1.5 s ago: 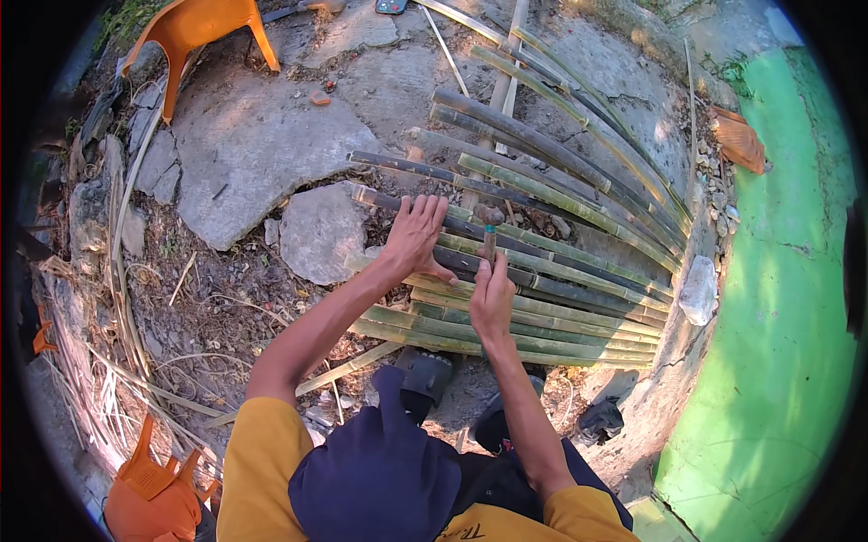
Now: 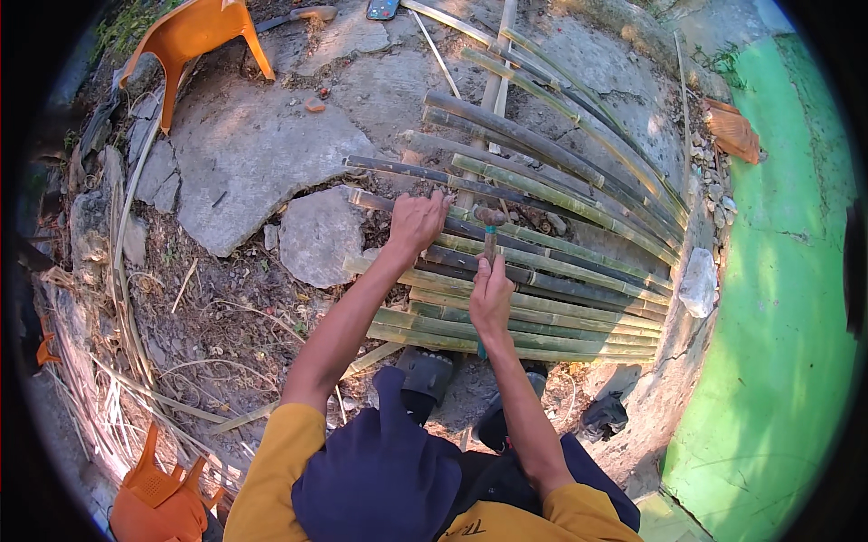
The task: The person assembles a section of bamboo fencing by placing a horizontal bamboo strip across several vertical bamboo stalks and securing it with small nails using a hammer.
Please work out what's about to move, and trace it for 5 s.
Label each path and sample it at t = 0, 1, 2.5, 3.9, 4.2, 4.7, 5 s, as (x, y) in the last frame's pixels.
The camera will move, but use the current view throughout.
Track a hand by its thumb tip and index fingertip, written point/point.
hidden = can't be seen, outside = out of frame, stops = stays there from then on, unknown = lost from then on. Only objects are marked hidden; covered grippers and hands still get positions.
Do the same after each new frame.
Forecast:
hammer with teal and wood handle: (490, 247) (494, 234) (560, 262) (509, 256) (524, 252) (502, 250) (516, 252)
left hand: (451, 194)/(437, 204) (450, 196)/(437, 205) (470, 203)/(464, 199) (460, 214)/(448, 211) (456, 209)/(441, 204) stops
right hand: (485, 254)/(482, 253) (489, 243)/(489, 244) (556, 265)/(542, 277) (507, 265)/(499, 264) (516, 261)/(508, 260) (503, 253)/(504, 260) (511, 255)/(512, 256)

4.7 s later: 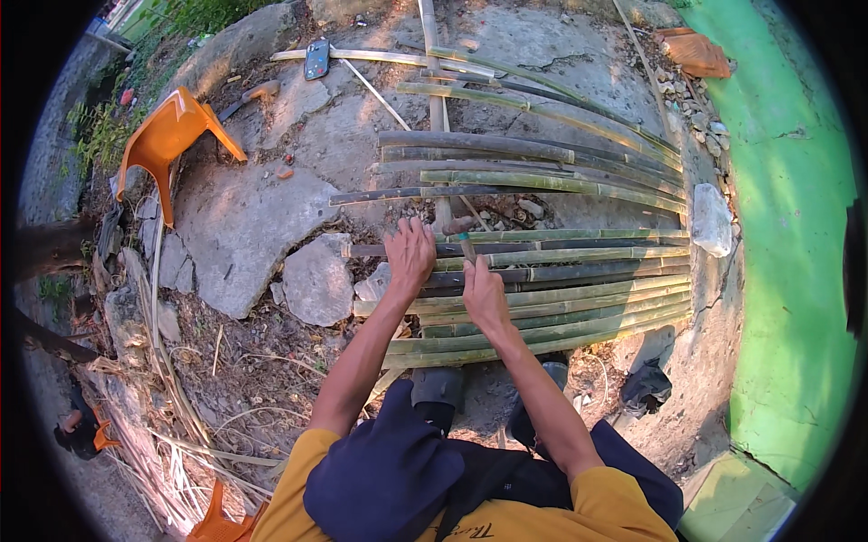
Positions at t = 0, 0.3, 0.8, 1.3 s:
left hand: (425, 225)/(415, 228) (420, 223)/(413, 227) (419, 225)/(412, 229) (381, 218)/(374, 237)

